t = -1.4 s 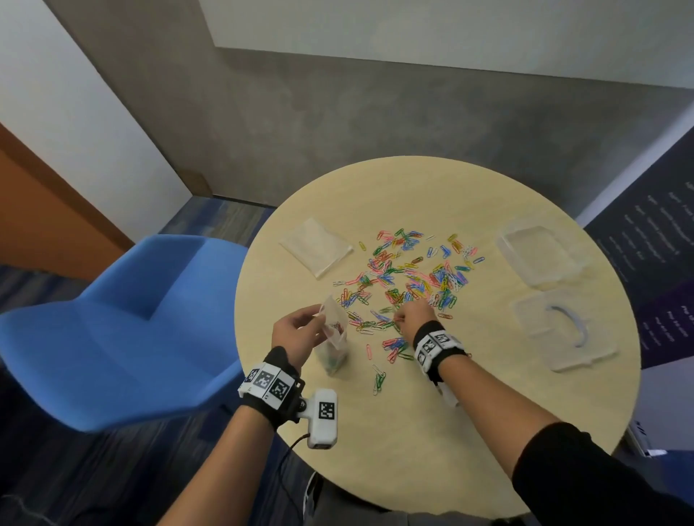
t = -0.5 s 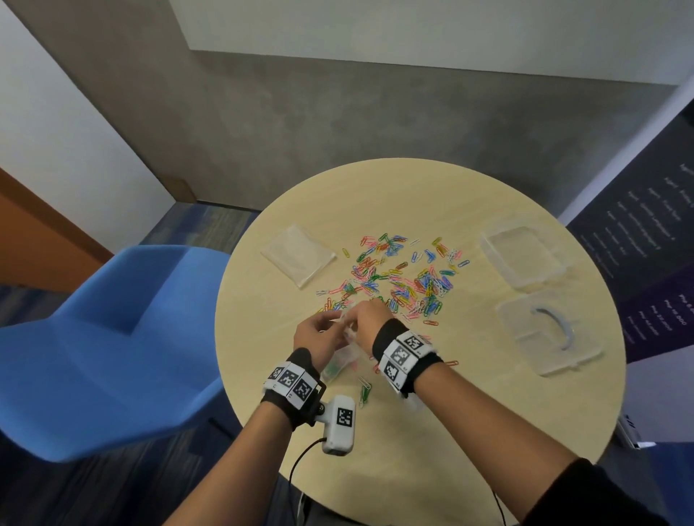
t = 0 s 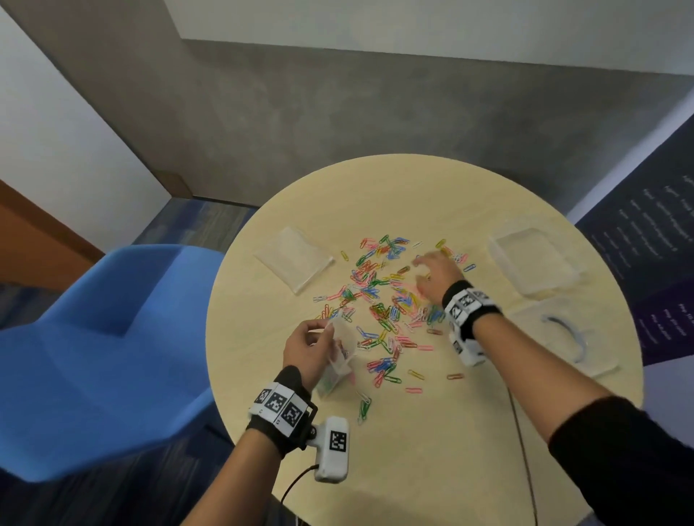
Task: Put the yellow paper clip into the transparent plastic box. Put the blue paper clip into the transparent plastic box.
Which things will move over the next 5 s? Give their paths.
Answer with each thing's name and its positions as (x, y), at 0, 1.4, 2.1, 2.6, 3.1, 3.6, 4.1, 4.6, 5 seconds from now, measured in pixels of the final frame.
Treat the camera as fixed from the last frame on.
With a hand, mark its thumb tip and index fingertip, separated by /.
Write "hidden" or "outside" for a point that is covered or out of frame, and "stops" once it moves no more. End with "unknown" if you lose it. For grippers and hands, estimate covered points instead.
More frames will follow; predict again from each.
clear plastic bag with paper clips: (337, 356) (344, 366) (303, 364) (306, 367) (335, 366) (349, 358) (333, 349) (321, 344) (322, 343)
pile of colorful paper clips: (388, 298) (388, 298) (388, 298) (388, 298) (388, 298) (388, 298) (388, 298) (375, 310) (374, 309)
left hand: (329, 323)/(329, 326) (349, 339)/(349, 330) (289, 350)/(292, 335) (297, 353)/(299, 338) (331, 355)/(331, 340) (349, 333)/(351, 320) (319, 336)/(318, 322) (306, 333)/(307, 317) (316, 330)/(315, 313)
right hand: (418, 278)/(412, 267) (355, 335)/(357, 335) (371, 414)/(354, 398) (393, 370)/(376, 350) (411, 327)/(413, 316) (358, 329)/(345, 327) (422, 261)/(428, 251) (364, 251)/(380, 233) (388, 266)/(388, 271)

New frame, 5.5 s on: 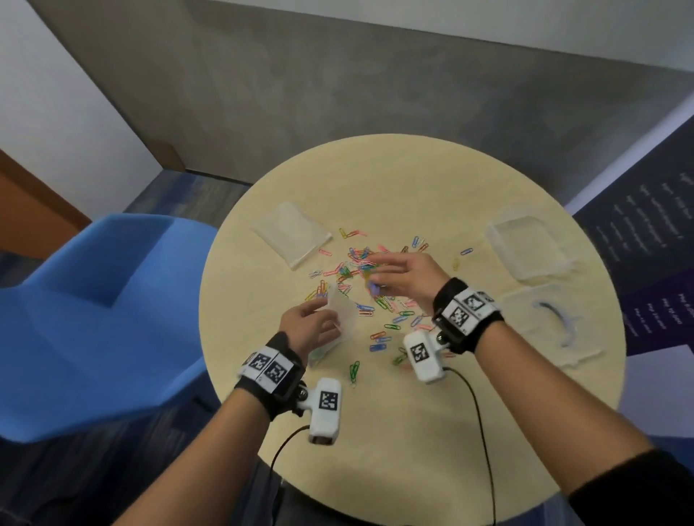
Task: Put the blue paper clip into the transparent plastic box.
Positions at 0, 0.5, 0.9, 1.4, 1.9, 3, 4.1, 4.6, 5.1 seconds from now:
clear plastic bag with paper clips: (334, 323) (321, 337) (271, 339) (285, 338) (315, 334) (288, 339) (338, 329) (325, 344) (309, 335)
left hand: (338, 318)/(334, 301) (318, 315)/(324, 299) (254, 329)/(262, 310) (279, 331)/(289, 315) (313, 308)/(321, 310) (269, 314)/(277, 305) (337, 308)/(342, 305) (325, 311)/(333, 305) (297, 311)/(303, 305)
right hand: (373, 281)/(369, 261) (337, 306)/(324, 297) (321, 293)/(323, 268) (343, 316)/(337, 310) (376, 291)/(384, 280) (317, 350)/(318, 314) (361, 299)/(361, 289) (342, 315)/(333, 309) (380, 363)/(380, 327)

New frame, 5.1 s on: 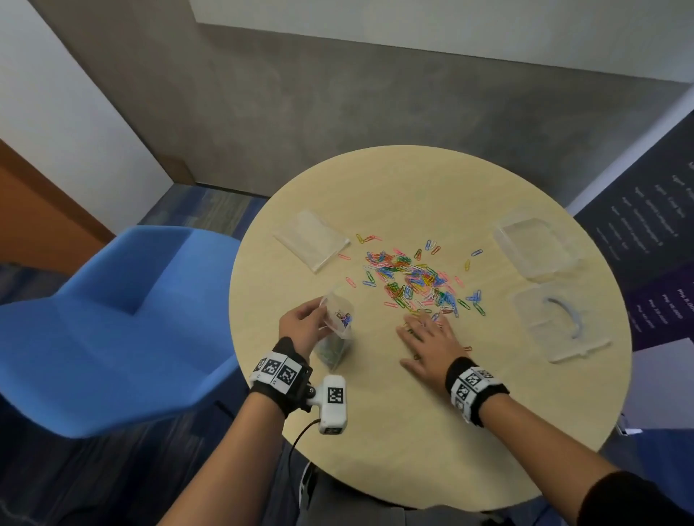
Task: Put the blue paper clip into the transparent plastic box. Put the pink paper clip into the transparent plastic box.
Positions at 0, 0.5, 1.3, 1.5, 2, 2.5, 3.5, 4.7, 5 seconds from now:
clear plastic bag with paper clips: (335, 331) (351, 335) (376, 341) (374, 340) (353, 335) (358, 339) (370, 335) (359, 336) (369, 340)
left hand: (324, 310)/(329, 304) (347, 326)/(356, 318) (380, 321)/(384, 312) (377, 314)/(381, 306) (343, 317)/(348, 307) (354, 320)/(360, 309) (370, 311)/(372, 302) (357, 320)/(362, 310) (372, 322)/(377, 310)
right hand: (400, 357)/(398, 324) (435, 351)/(426, 340) (391, 315)/(382, 311) (387, 321)/(376, 316) (427, 298)/(446, 283) (449, 311)/(448, 306) (384, 304)/(381, 298) (411, 298)/(409, 294) (378, 315)/(375, 310)

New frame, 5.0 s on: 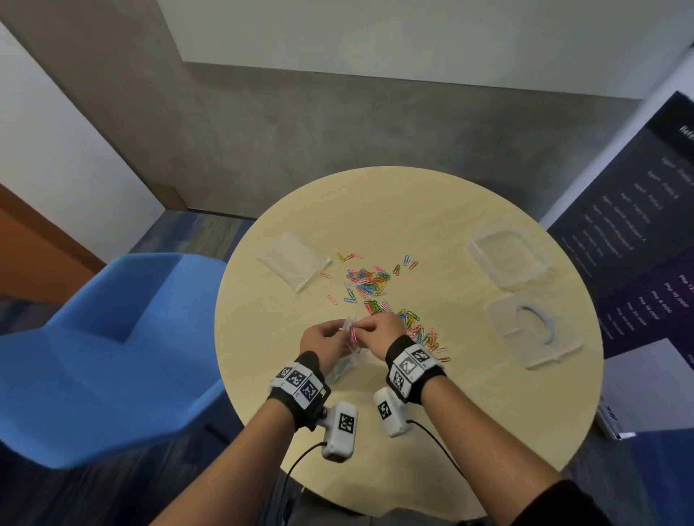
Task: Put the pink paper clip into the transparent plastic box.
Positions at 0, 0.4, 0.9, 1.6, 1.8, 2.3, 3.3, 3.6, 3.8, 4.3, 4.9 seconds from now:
clear plastic bag with paper clips: (347, 356) (338, 350) (325, 351) (335, 345) (341, 345) (329, 343) (306, 348) (313, 347) (320, 343) (322, 343) (300, 347)
pile of colorful paper clips: (384, 298) (384, 298) (372, 307) (356, 302) stops
left hand: (349, 338)/(354, 326) (334, 332)/(341, 319) (319, 333)/(324, 320) (334, 334)/(339, 318) (340, 330)/(343, 317) (326, 321)/(330, 310) (300, 333)/(304, 319) (312, 335)/(315, 319) (317, 330)/(321, 316) (325, 321)/(327, 310) (293, 330)/(296, 320)
right hand: (355, 331)/(353, 326) (374, 325)/(372, 313) (390, 356)/(420, 312) (398, 317)/(396, 311) (359, 320)/(355, 311) (343, 319)/(337, 319) (377, 286)/(379, 282) (392, 276)/(393, 272) (367, 288)/(363, 284) (338, 319)/(330, 309) (355, 259)/(358, 246)

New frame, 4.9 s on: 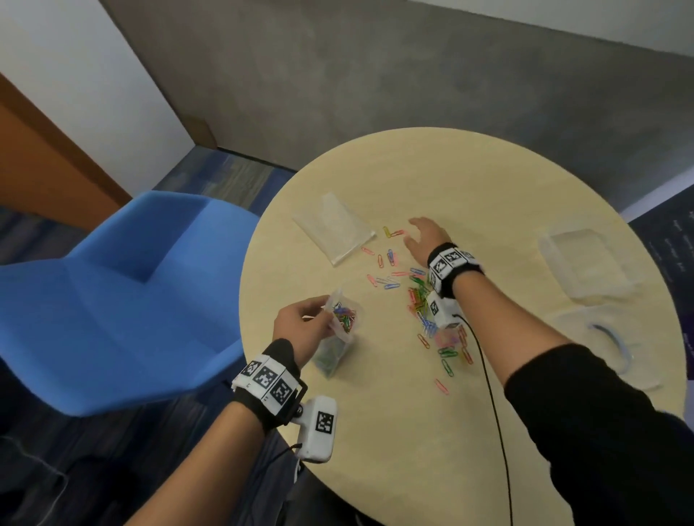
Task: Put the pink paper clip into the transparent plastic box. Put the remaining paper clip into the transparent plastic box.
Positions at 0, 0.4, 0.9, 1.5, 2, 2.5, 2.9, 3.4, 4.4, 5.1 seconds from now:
clear plastic bag with paper clips: (335, 334) (315, 344) (331, 340) (377, 341) (367, 339) (374, 352) (386, 359) (407, 358) (351, 339) (359, 347)
pile of colorful paper clips: (425, 304) (425, 304) (438, 294) (464, 316) (464, 316) (436, 308) (432, 305) (432, 305) (418, 295) (435, 334)
left hand: (329, 315)/(334, 302) (309, 320)/(313, 309) (327, 329)/(335, 314) (385, 323)/(385, 308) (368, 311)/(371, 312) (369, 322)/(377, 323) (384, 331)/(392, 329) (416, 341)/(424, 329) (340, 319)/(346, 307) (358, 329)/(365, 317)
right hand: (406, 238)/(410, 223) (373, 260)/(378, 241) (401, 298)/(394, 296) (394, 332)/(384, 317) (451, 390)/(497, 347) (417, 335)/(437, 303) (444, 334)/(440, 332) (430, 337)/(424, 328) (399, 294)/(421, 271) (440, 303)/(439, 294)

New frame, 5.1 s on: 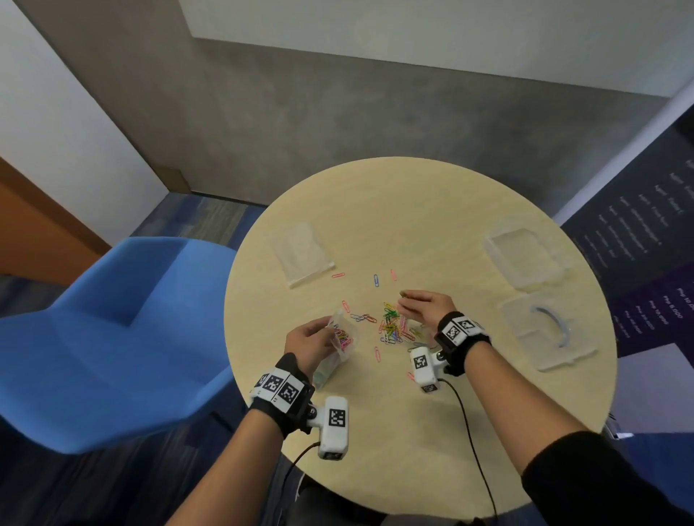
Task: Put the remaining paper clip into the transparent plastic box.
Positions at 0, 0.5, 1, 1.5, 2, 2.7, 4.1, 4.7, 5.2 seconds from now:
clear plastic bag with paper clips: (335, 348) (332, 356) (306, 346) (287, 360) (311, 357) (343, 349) (346, 347) (364, 348) (355, 349)
pile of colorful paper clips: (393, 324) (393, 324) (393, 324) (393, 324) (404, 324) (407, 319) (386, 346) (391, 345) (396, 344)
left hand: (332, 332)/(337, 322) (334, 334)/(338, 320) (292, 333)/(298, 321) (278, 343)/(283, 330) (310, 357)/(319, 341) (348, 340)/(354, 324) (344, 340)/(346, 328) (372, 344)/(373, 326) (355, 342)/(357, 325)
right hand: (401, 303)/(401, 295) (352, 334)/(333, 323) (375, 278)/(388, 266) (328, 315)/(327, 292) (387, 334)/(385, 332) (364, 328)/(361, 322) (404, 348)/(395, 334) (376, 329)/(374, 322) (390, 314)/(381, 309)

